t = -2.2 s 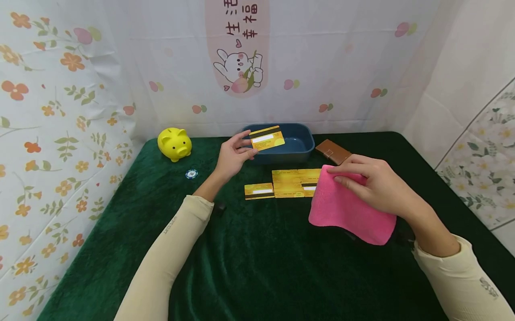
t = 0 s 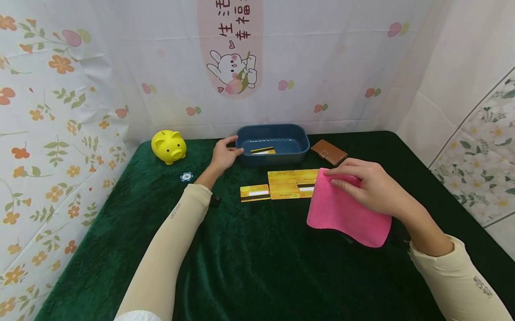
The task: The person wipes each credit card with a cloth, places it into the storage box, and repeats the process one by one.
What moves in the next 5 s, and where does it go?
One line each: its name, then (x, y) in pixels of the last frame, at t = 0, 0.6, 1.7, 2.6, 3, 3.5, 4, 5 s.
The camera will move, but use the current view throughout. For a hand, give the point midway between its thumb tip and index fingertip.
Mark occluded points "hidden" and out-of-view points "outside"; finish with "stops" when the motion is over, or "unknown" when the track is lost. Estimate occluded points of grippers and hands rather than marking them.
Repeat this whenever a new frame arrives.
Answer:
pink cloth: (347, 209) (345, 204) (349, 207) (365, 204) (361, 207) (355, 209) (346, 219) (348, 216)
left hand: (243, 142) (251, 145) (271, 156) (267, 159) (269, 160) (270, 161) (270, 162) (257, 176)
right hand: (334, 181) (342, 170) (351, 187) (367, 179) (360, 187) (353, 189) (335, 209) (337, 198)

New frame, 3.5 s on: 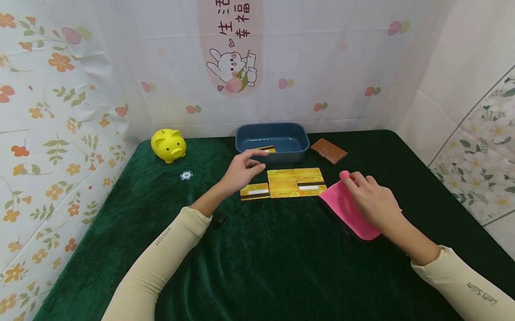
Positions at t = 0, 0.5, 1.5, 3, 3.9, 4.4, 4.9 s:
gold credit card: (255, 191) (255, 191) (255, 191) (255, 191) (255, 188) (254, 176) (265, 172)
pink cloth: (354, 208) (345, 217) (348, 215) (345, 216) (343, 217) (339, 211) (329, 199)
left hand: (269, 160) (270, 160) (256, 175) (247, 192) (249, 189) (248, 176) (258, 174)
right hand: (353, 187) (334, 208) (336, 197) (334, 202) (332, 201) (332, 192) (325, 179)

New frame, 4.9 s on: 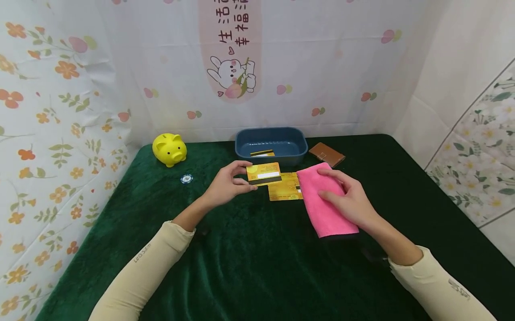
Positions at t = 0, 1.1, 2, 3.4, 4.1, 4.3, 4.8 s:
gold credit card: (264, 174) (277, 173) (280, 174) (285, 177) (282, 178) (279, 178) (275, 179)
pink cloth: (327, 201) (328, 191) (321, 197) (323, 193) (316, 194) (313, 193) (308, 192)
left hand: (257, 176) (268, 176) (272, 177) (276, 178) stops
right hand: (322, 181) (326, 170) (318, 175) (322, 167) (312, 168) (310, 168) (302, 167)

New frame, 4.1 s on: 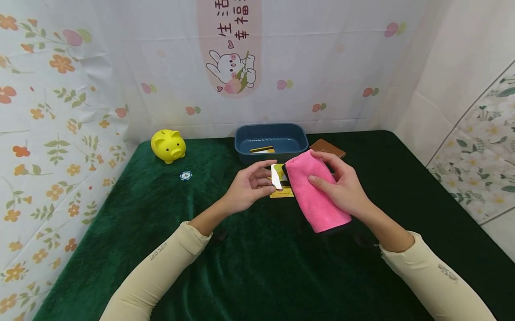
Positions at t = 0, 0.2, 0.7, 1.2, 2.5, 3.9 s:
pink cloth: (317, 192) (315, 191) (309, 190) (308, 196) (329, 187) (316, 193)
right hand: (314, 165) (311, 165) (304, 165) (300, 171) (322, 161) (309, 168)

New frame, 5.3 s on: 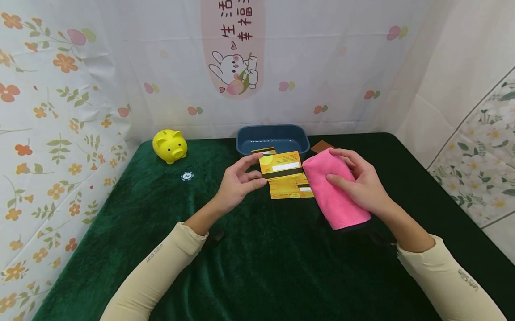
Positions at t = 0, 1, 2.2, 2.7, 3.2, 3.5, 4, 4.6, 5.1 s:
right hand: (333, 164) (326, 167) (321, 168) (321, 170) (320, 170) (321, 169) (327, 165) (334, 162) (328, 163)

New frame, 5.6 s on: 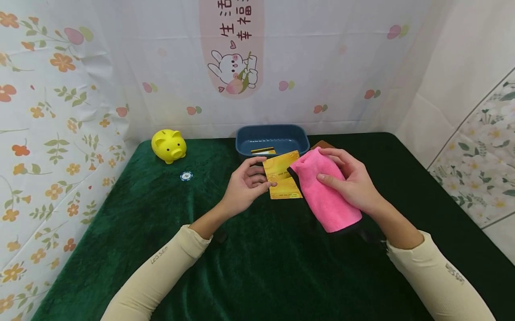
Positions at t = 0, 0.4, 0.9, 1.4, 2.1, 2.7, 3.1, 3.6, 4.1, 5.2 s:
gold credit card: (282, 167) (282, 168) (284, 174) (285, 175) (279, 176) (277, 181) (277, 167) (279, 163) (284, 163) (285, 175)
pink cloth: (327, 191) (328, 189) (329, 186) (325, 186) (316, 189) (311, 188) (310, 191) (312, 197) (322, 197) (332, 192)
right hand: (323, 163) (325, 163) (326, 159) (321, 160) (310, 162) (304, 163) (302, 166) (303, 171) (315, 172) (325, 164)

